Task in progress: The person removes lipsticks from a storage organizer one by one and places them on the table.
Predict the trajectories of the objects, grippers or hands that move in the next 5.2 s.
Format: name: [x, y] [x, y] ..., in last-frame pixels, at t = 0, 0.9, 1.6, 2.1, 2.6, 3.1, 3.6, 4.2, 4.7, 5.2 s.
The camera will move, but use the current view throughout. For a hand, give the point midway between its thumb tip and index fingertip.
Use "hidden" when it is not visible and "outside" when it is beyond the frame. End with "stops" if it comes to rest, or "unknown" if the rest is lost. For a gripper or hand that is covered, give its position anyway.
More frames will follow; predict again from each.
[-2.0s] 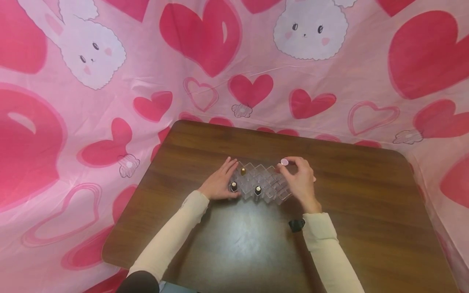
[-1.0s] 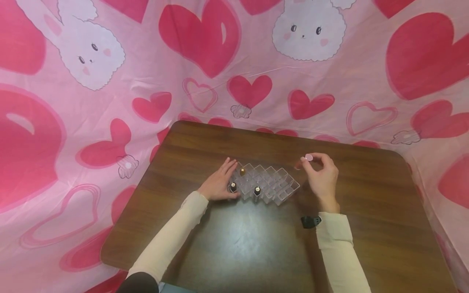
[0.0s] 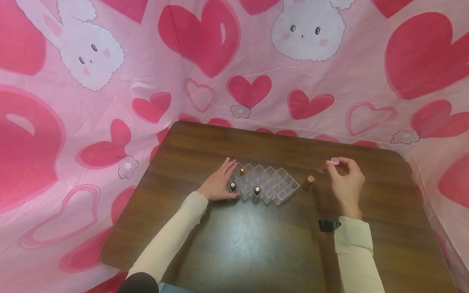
pink-topped lipstick tube: [328, 165] [334, 171] [332, 179] [330, 182] [329, 184] stops
right hand: [335, 161] [340, 168] [339, 176] [337, 178] [335, 181] [335, 183] [334, 184] [333, 184] [333, 183] [338, 177]

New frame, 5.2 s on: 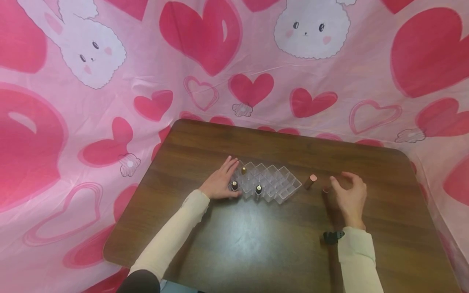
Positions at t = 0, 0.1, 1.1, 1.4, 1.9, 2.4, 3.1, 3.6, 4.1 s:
right hand: [341, 176] [341, 175] [317, 168] [300, 173] [282, 182] [266, 189] [260, 191] stops

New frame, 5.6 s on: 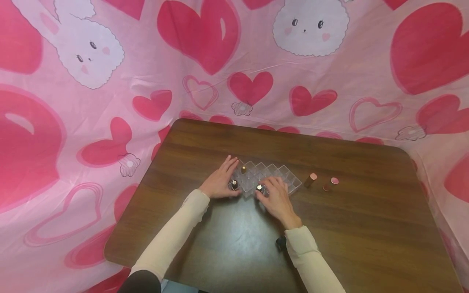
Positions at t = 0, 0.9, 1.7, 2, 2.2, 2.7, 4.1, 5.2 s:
right hand: [258, 190] [259, 188] [259, 188] [259, 188] [259, 188] [259, 186] [263, 182] [264, 183]

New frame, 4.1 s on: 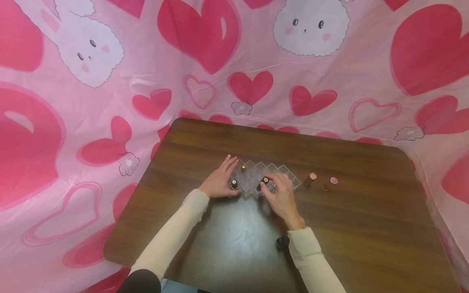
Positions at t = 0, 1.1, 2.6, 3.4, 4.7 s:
black lipstick with gold top: [262, 184] [264, 182] [272, 181] [292, 177] [331, 180]
right hand: [263, 182] [264, 182] [274, 179] [296, 174] [337, 177]

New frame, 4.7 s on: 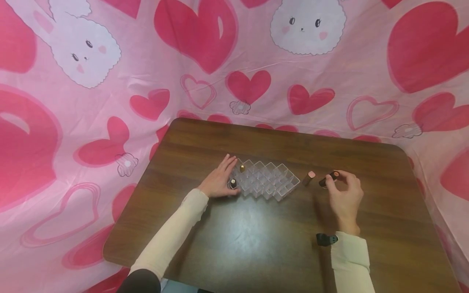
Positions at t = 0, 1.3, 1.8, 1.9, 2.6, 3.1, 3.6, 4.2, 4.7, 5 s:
black lipstick with gold top: [329, 178] [353, 182] [356, 183] [356, 183] [351, 185] [348, 185] stops
right hand: [335, 175] [362, 179] [364, 180] [364, 180] [359, 181] [357, 182] stops

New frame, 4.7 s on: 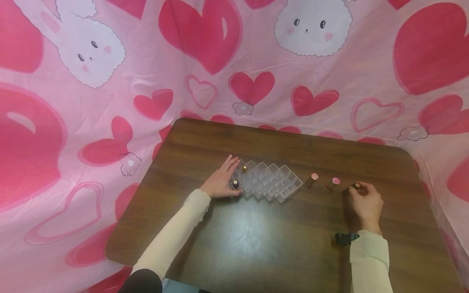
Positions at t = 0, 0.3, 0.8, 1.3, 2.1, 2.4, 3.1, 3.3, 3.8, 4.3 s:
right hand: [359, 186] [359, 186] [359, 186] [359, 186] [360, 184] [362, 183] [369, 173] [367, 170] [359, 165] [340, 160]

